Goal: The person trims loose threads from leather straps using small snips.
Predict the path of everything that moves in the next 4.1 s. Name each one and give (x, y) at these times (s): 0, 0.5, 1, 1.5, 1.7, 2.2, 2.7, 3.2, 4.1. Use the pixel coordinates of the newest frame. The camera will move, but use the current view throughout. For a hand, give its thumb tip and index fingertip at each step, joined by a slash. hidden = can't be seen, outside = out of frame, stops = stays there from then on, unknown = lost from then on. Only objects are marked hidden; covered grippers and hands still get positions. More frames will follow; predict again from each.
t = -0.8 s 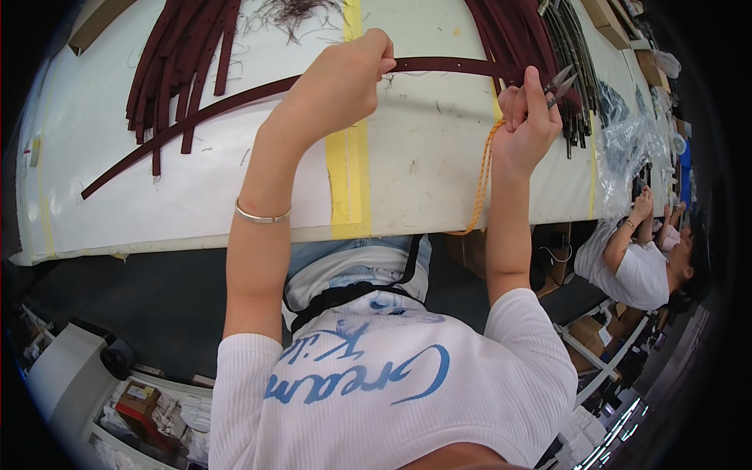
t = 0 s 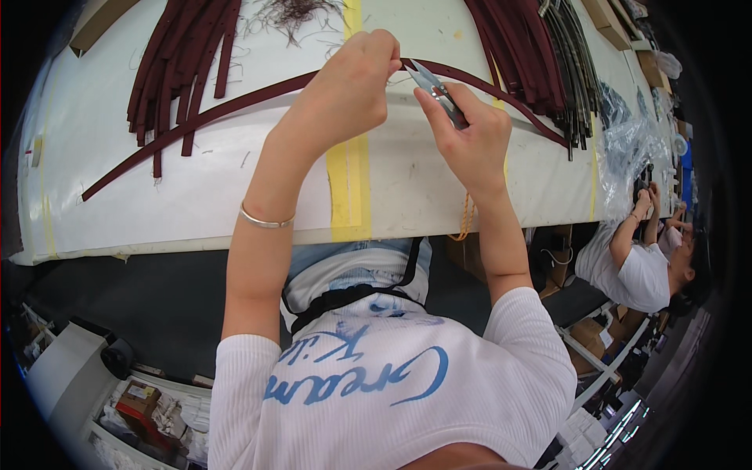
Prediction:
long burgundy leather strap: (405, 63) (406, 67) (404, 66) (397, 71) (392, 73) (394, 75) (395, 75) (412, 69) (394, 77)
small metal thread snips with orange cord: (437, 92) (437, 93) (458, 75) (501, 81) (501, 80) (494, 78) (492, 76) (496, 74) (485, 76)
left hand: (390, 64)/(387, 60) (391, 67)/(392, 63) (395, 54)/(389, 54) (378, 43)/(375, 50) (358, 23)/(358, 28) outside/(250, 4) (312, 8)/outside (395, 72)/(391, 65) (436, 84)/(441, 73)
right hand: (420, 96)/(438, 98) (421, 96)/(436, 100) (452, 74)/(433, 100) (474, 75)/(492, 119) (477, 76)/(493, 119) (467, 74)/(487, 117) (465, 74)/(484, 113) (467, 73)/(485, 112) (459, 75)/(472, 112)

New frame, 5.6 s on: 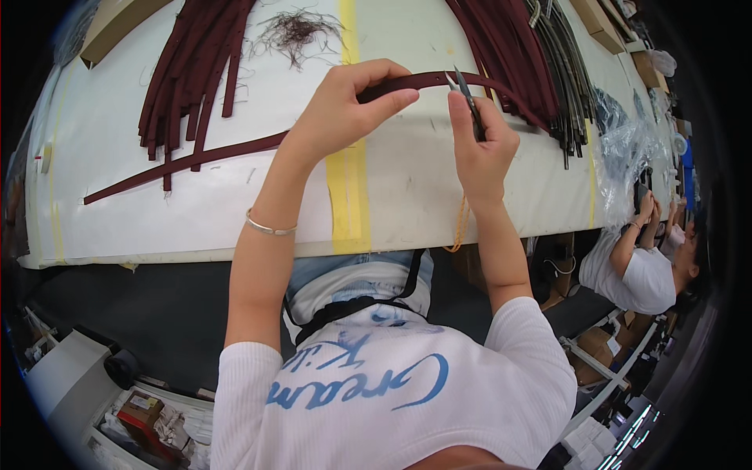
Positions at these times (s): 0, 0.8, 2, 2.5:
long burgundy leather strap: (390, 85) (377, 90) (383, 100) (386, 101)
small metal thread snips with orange cord: (468, 101) (459, 107) (500, 100) (500, 99)
right hand: (451, 94)/(455, 115) (442, 106)/(460, 123) (472, 94)/(473, 124) (474, 92)/(474, 122)

